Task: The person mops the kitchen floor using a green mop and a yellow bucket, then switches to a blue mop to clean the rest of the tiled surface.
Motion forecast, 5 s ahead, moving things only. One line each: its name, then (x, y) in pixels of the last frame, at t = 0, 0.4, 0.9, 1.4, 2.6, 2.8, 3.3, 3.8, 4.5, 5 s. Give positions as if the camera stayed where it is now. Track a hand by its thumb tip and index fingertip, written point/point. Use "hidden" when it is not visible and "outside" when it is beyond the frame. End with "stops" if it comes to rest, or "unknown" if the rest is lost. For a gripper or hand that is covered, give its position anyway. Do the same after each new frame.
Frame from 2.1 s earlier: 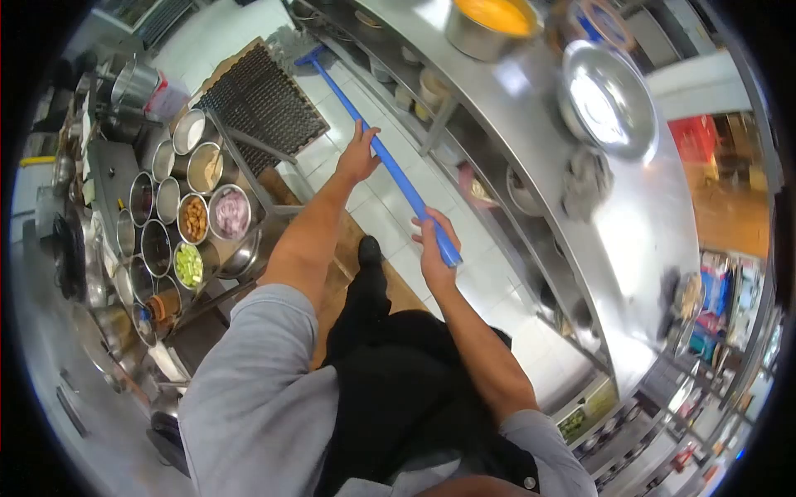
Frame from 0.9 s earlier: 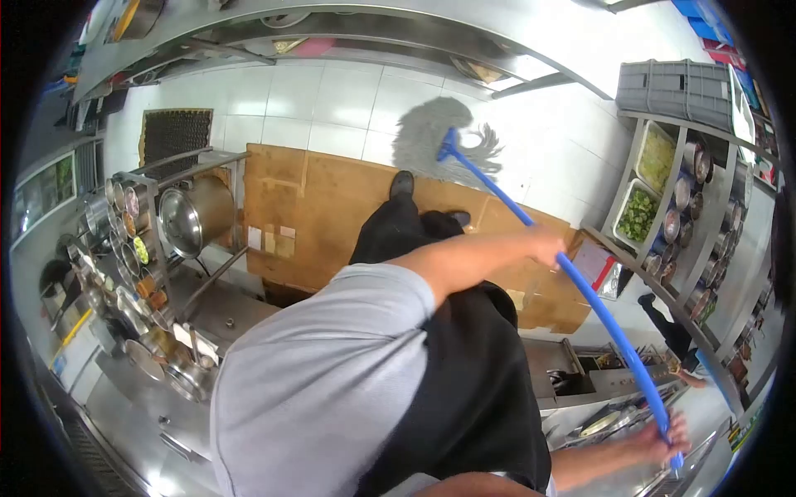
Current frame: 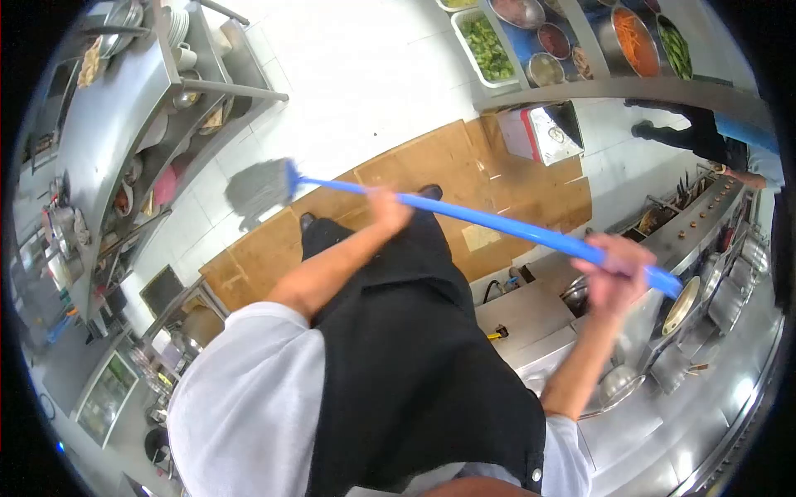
blue-handled string mop: (417, 203) (543, 174) (429, 32) (428, 78) (320, 62) (399, 105) (458, 183) outside (521, 223) (489, 123)
left hand: (409, 199)/(397, 190) (566, 221)/(561, 216) (428, 52)/(431, 44) (422, 96)/(424, 72) (324, 73)/(322, 60) (409, 121)/(407, 119) (473, 222)/(471, 217) (335, 7)/outside (516, 260)/(517, 256) (485, 155)/(485, 151)
right hand: (647, 262)/(622, 264) (705, 413)/(684, 413) (569, 180)/(541, 160) (544, 213)/(529, 202) (460, 143)/(448, 146) (604, 269)/(579, 267) (618, 410)/(597, 409) (358, 11)/(357, 5) (595, 435)/(581, 433) (570, 357)/(554, 351)

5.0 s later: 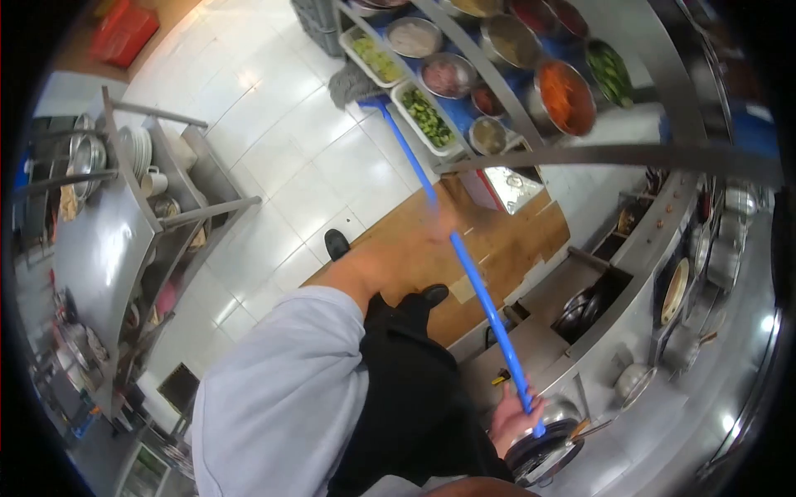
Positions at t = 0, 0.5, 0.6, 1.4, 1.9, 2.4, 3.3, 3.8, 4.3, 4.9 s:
blue-handled string mop: (442, 217) (286, 187) (271, 205) (495, 272) (345, 329) (419, 375) (633, 281) (658, 204) (675, 152) (692, 125)
left hand: (447, 239)/(447, 234) (325, 184)/(314, 184) (311, 195)/(299, 198) (522, 244)/(515, 239) (350, 301)/(345, 298) (358, 347)/(352, 345) (535, 283)/(523, 277) (588, 228)/(577, 226) (633, 179)/(625, 179) (662, 151)/(656, 151)
right hand: (550, 403)/(534, 402) (488, 315)/(468, 323) (440, 344)/(435, 339) (743, 387)/(727, 377) (559, 319)/(535, 329) (674, 300)/(642, 323) (731, 244)/(722, 246) (722, 160)/(715, 164) (709, 112)/(703, 117) (717, 83)/(713, 86)

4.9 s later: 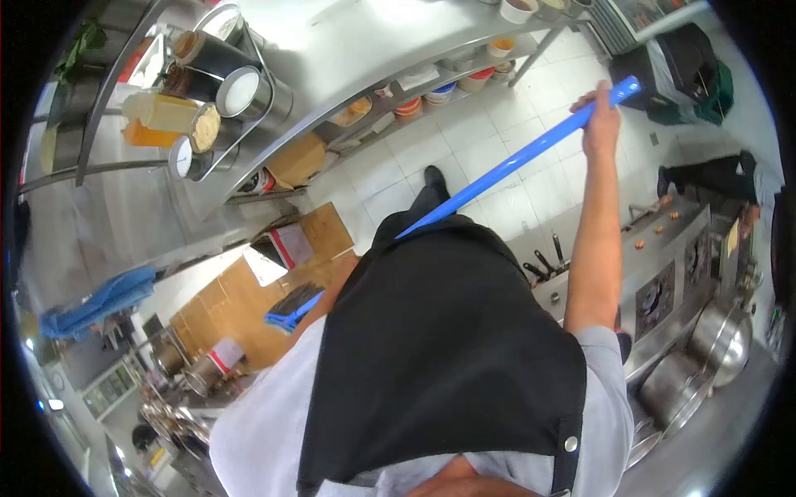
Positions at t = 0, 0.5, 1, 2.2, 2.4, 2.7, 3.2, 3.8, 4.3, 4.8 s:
blue-handled string mop: (408, 230) (442, 175) (532, 88) (455, 184) (461, 238) (467, 179) (409, 118) (476, 235) (544, 71) (546, 96)
left hand: (374, 265)/(370, 263) (434, 200)/(431, 198) (515, 108)/(505, 104) (452, 177)/(453, 185) (455, 247)/(452, 251) (449, 195)/(441, 203) (419, 97)/(413, 99) (469, 229)/(470, 237) (508, 82)/(506, 87) (537, 83)/(531, 85)
right hand: (603, 82)/(587, 97) (656, 46)/(646, 54) (650, 36)/(649, 48) (499, 17)/(512, 42) (484, 135)/(491, 145) (509, 48)/(514, 63) outside (480, 100)/(498, 107) outside outside

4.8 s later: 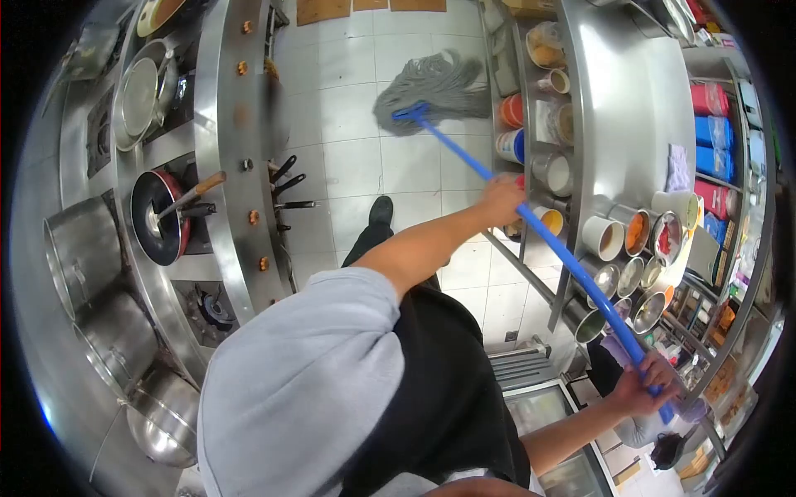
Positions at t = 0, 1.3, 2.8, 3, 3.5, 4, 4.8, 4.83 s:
blue-handled string mop: (512, 199) (516, 399) (536, 385) (525, 379) (408, 316) (366, 379) (430, 268) (431, 265)
left hand: (516, 214)/(516, 205) (499, 395)/(498, 391) (537, 387)/(535, 382) (529, 387)/(526, 382) (421, 283)/(417, 276) (384, 341)/(380, 347) (451, 235)/(440, 231) (451, 239)/(440, 234)
right hand: (677, 386)/(654, 382) outside (609, 479)/(600, 476) (602, 479)/(593, 475) (552, 430)/(535, 430) (496, 423)/(491, 424) (711, 401)/(694, 391) (726, 386)/(709, 378)

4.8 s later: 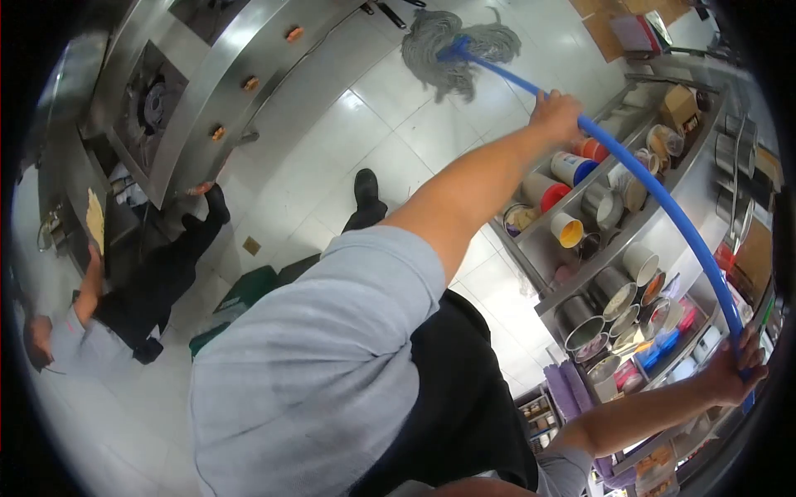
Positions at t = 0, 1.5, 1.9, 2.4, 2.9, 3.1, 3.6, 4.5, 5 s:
blue-handled string mop: (577, 119) (541, 153) (300, 255) (326, 212) (402, 124) (364, 165) (236, 285) (285, 248) (235, 286)
left hand: (578, 132)/(571, 121) (550, 149)/(542, 142) (332, 219)/(326, 225) (349, 180)/(336, 178) (442, 110)/(435, 103) (393, 152)/(389, 146) (261, 261)/(255, 258) (311, 236)/(312, 232) (251, 268)/(245, 265)

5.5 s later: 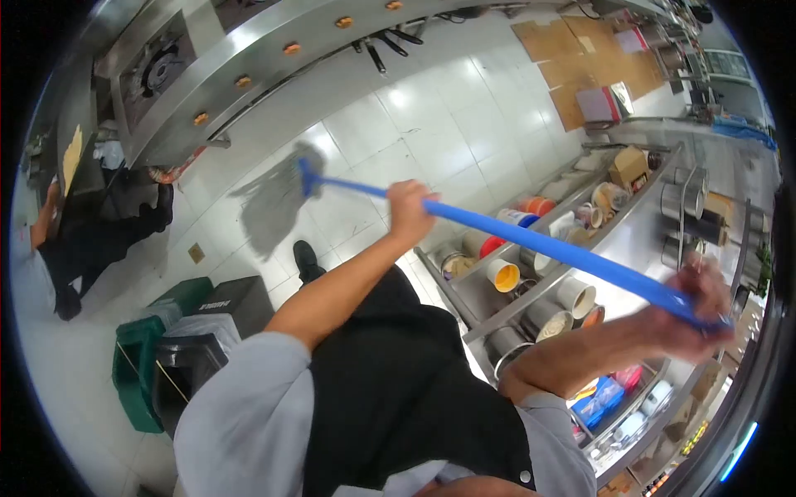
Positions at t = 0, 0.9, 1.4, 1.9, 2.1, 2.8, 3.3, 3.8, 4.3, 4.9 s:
blue-handled string mop: (433, 206) (276, 308) (226, 355) (370, 469) (378, 475) (326, 371) (453, 427) (456, 429) (442, 408) (419, 437)
left hand: (434, 202)/(427, 206) (319, 283)/(313, 285) (247, 288)/(242, 295) (386, 403)/(380, 410) (391, 405)/(386, 412) (328, 323)/(315, 305) (452, 400)/(449, 392) (453, 416)/(453, 412) (444, 387)/(444, 382) (400, 397)/(397, 395)
right hand: (730, 337)/(699, 317) (575, 416)/(536, 406) (315, 489)/(334, 477) outside outside (414, 463)/(415, 460) outside outside outside outside/(502, 494)

